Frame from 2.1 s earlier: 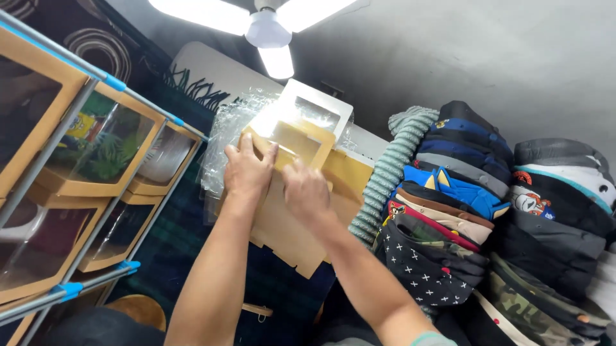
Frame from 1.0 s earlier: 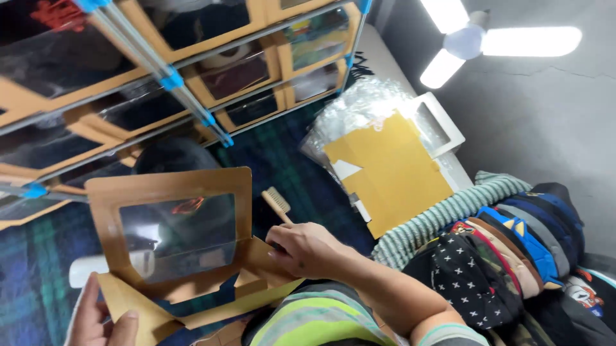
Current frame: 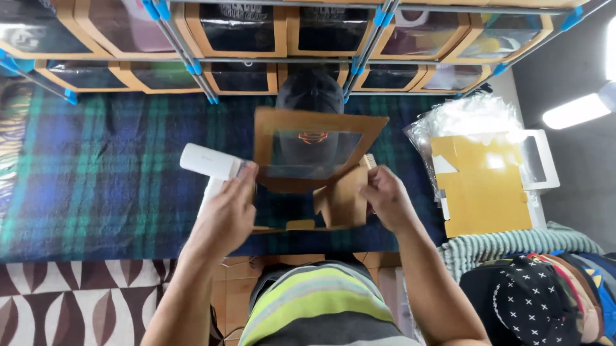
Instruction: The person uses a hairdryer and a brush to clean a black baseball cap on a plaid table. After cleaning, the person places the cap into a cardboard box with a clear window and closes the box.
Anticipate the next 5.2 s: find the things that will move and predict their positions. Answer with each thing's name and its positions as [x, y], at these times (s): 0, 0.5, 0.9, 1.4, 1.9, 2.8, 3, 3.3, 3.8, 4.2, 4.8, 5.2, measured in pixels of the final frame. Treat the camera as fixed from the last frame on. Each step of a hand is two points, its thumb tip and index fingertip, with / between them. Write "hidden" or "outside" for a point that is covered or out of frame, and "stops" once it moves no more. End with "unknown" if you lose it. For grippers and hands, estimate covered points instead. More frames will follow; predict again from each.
brown cardboard box with clear window: [313, 181] [307, 174] [307, 175] [308, 179] [349, 161] [312, 222] [321, 240] [319, 210] [322, 202] [321, 193] stops
left hand: [247, 202]/[257, 163] [247, 197]/[244, 156] [246, 195]/[249, 155] [249, 199]/[250, 161] [243, 190]/[245, 187] [237, 249]/[255, 225] [227, 256]/[249, 237] [253, 241]/[266, 197] [285, 191]/[282, 164] [296, 190]/[288, 161] [283, 176]/[282, 152] [291, 171]/[287, 157]
right hand: [361, 186]/[364, 179] [353, 183]/[358, 169] [363, 176]/[365, 168] [362, 182]/[363, 175] [392, 219]/[398, 176] [323, 224]/[320, 225] [368, 203]/[346, 199] [362, 188]/[366, 185] [371, 217]/[373, 201] [339, 186]/[340, 172] [358, 182]/[349, 162] [340, 195]/[355, 159]

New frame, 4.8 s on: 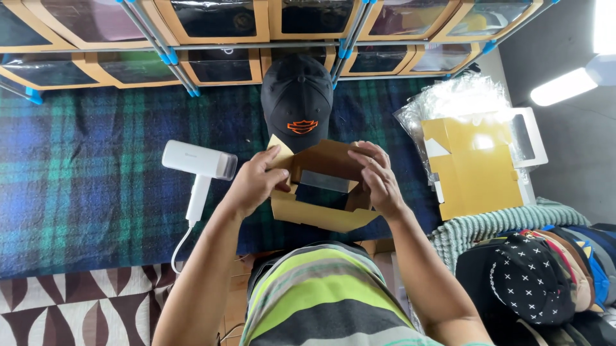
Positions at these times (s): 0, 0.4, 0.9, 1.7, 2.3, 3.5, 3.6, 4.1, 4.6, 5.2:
brown cardboard box with clear window: [324, 185] [327, 185] [326, 186] [340, 193] [339, 190] [333, 197] [336, 199] [330, 197] stops
left hand: [285, 173]/[280, 148] [292, 168]/[286, 153] [276, 183]/[281, 153] [320, 188]/[311, 185] [317, 200]/[307, 190] [336, 235]/[340, 205] [340, 238]/[340, 204] [358, 225]/[356, 196] [358, 224]/[346, 207] [360, 225]/[352, 199]
right hand: [362, 172]/[351, 152] [344, 187]/[357, 148] [370, 185]/[363, 155] [389, 202]/[381, 188] [366, 203]/[365, 189] [358, 205]/[372, 181] [359, 209]/[374, 183] [370, 211]/[367, 200] [366, 203]/[363, 175] [354, 194]/[366, 178]

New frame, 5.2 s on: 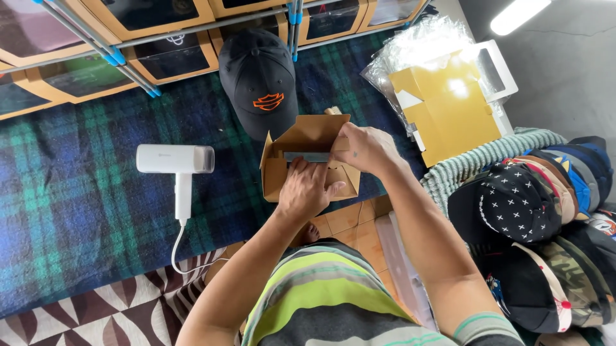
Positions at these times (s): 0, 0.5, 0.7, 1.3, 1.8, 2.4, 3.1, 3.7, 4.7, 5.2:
brown cardboard box with clear window: [308, 159] [310, 158] [315, 161] [313, 162] [311, 163] [310, 161] [314, 165] [316, 163] [314, 165] [332, 194]
left hand: [344, 184]/[330, 159] [341, 180]/[324, 174] [332, 179]/[328, 169] [294, 164]/[297, 158] [282, 164]/[284, 164] [274, 165]/[275, 162] [299, 156]/[294, 144] [302, 167]/[294, 146] [295, 165]/[293, 162] [303, 176]/[292, 165]
right hand: [332, 156]/[341, 138] [340, 166]/[338, 157] [338, 165]/[335, 148] [315, 166]/[314, 160] [308, 179]/[308, 169] [311, 178]/[315, 172] [343, 157]/[346, 140] [338, 168]/[344, 145] [336, 168]/[338, 162] [380, 168]/[375, 167]

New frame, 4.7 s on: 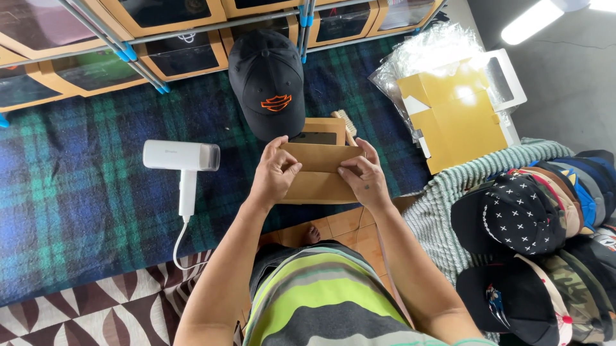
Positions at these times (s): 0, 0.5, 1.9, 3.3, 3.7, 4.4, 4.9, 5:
brown cardboard box with clear window: [318, 166] [333, 197] [305, 168] [271, 135] [285, 138] [283, 136] [275, 131] [277, 130]
left hand: [299, 165]/[297, 162] [306, 177]/[296, 165] [284, 202]/[279, 189] [238, 165]/[237, 153] [236, 169]/[232, 153] [247, 170]/[234, 147] [270, 166]/[244, 144] [292, 180]/[279, 154]
right hand: [339, 170]/[342, 164] [384, 172]/[378, 170] [301, 214]/[339, 172] [318, 136]/[332, 122] [341, 138]/[345, 130] [331, 145]/[332, 130] [315, 156]/[320, 130] [304, 173]/[297, 150]

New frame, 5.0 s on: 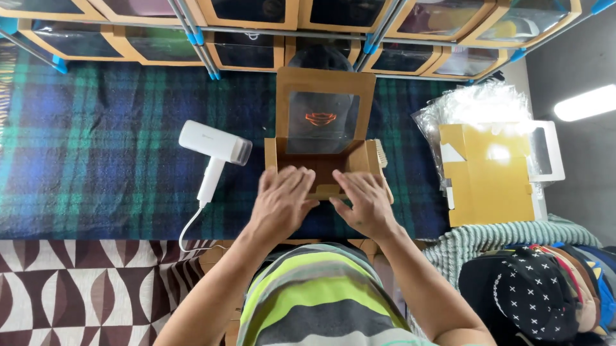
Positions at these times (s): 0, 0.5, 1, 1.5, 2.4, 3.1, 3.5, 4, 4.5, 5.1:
brown cardboard box with clear window: [322, 152] [323, 149] [325, 139] [327, 126] [336, 124] stops
black baseball cap with orange logo: [320, 96] [320, 96] [320, 96] [320, 96] [320, 90] [320, 83] [389, 7] [343, 105] [335, 139] [329, 144]
left hand: [319, 200]/[314, 171] [320, 201]/[321, 193] [324, 203]/[323, 197] [279, 160]/[268, 138] [279, 112]/[279, 105] [288, 118]/[292, 103] [247, 64]/[246, 48] [300, 135]/[277, 65] [281, 136]/[277, 126] [274, 118]/[279, 116]
right hand: [332, 196]/[332, 173] [329, 202]/[327, 199] [328, 205]/[326, 191] [356, 165]/[359, 161] [350, 110]/[355, 102] [349, 110]/[357, 101] [397, 89]/[409, 71] [358, 156]/[385, 119] [380, 164]/[426, 100] [378, 119]/[377, 119]

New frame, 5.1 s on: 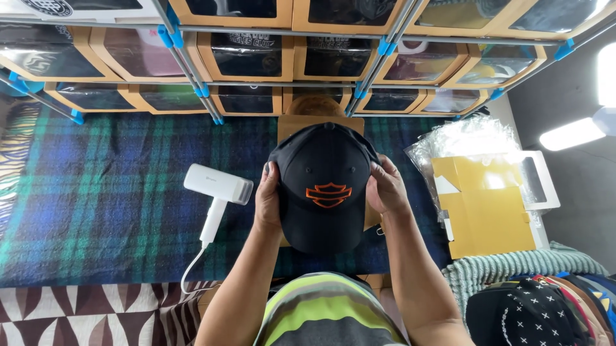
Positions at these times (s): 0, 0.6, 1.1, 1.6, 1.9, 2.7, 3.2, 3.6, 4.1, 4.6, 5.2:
brown cardboard box with clear window: [322, 187] [322, 187] [322, 187] [322, 187] [322, 187] [316, 188] [322, 190] [326, 194] [321, 201] stops
black baseball cap with orange logo: [323, 185] [328, 186] [329, 199] [331, 207] [330, 215] [324, 214] [322, 218] stops
left hand: [272, 163]/[276, 161] [275, 166]/[276, 166] [310, 221]/[315, 208] [308, 208]/[300, 204] [306, 215]/[299, 207] [295, 224]/[303, 215] [311, 238]/[301, 234] [310, 230]/[299, 206] [303, 223]/[285, 201] [285, 220]/[276, 197] [283, 202]/[261, 171]
right hand: [368, 161]/[367, 162] [369, 161]/[353, 163] [366, 198]/[360, 198] [374, 203]/[365, 195] [363, 214]/[357, 203] [350, 216]/[356, 223] [345, 232]/[347, 231] [360, 220]/[373, 197] [365, 219]/[366, 209] [357, 223]/[359, 201] [358, 199]/[372, 175]

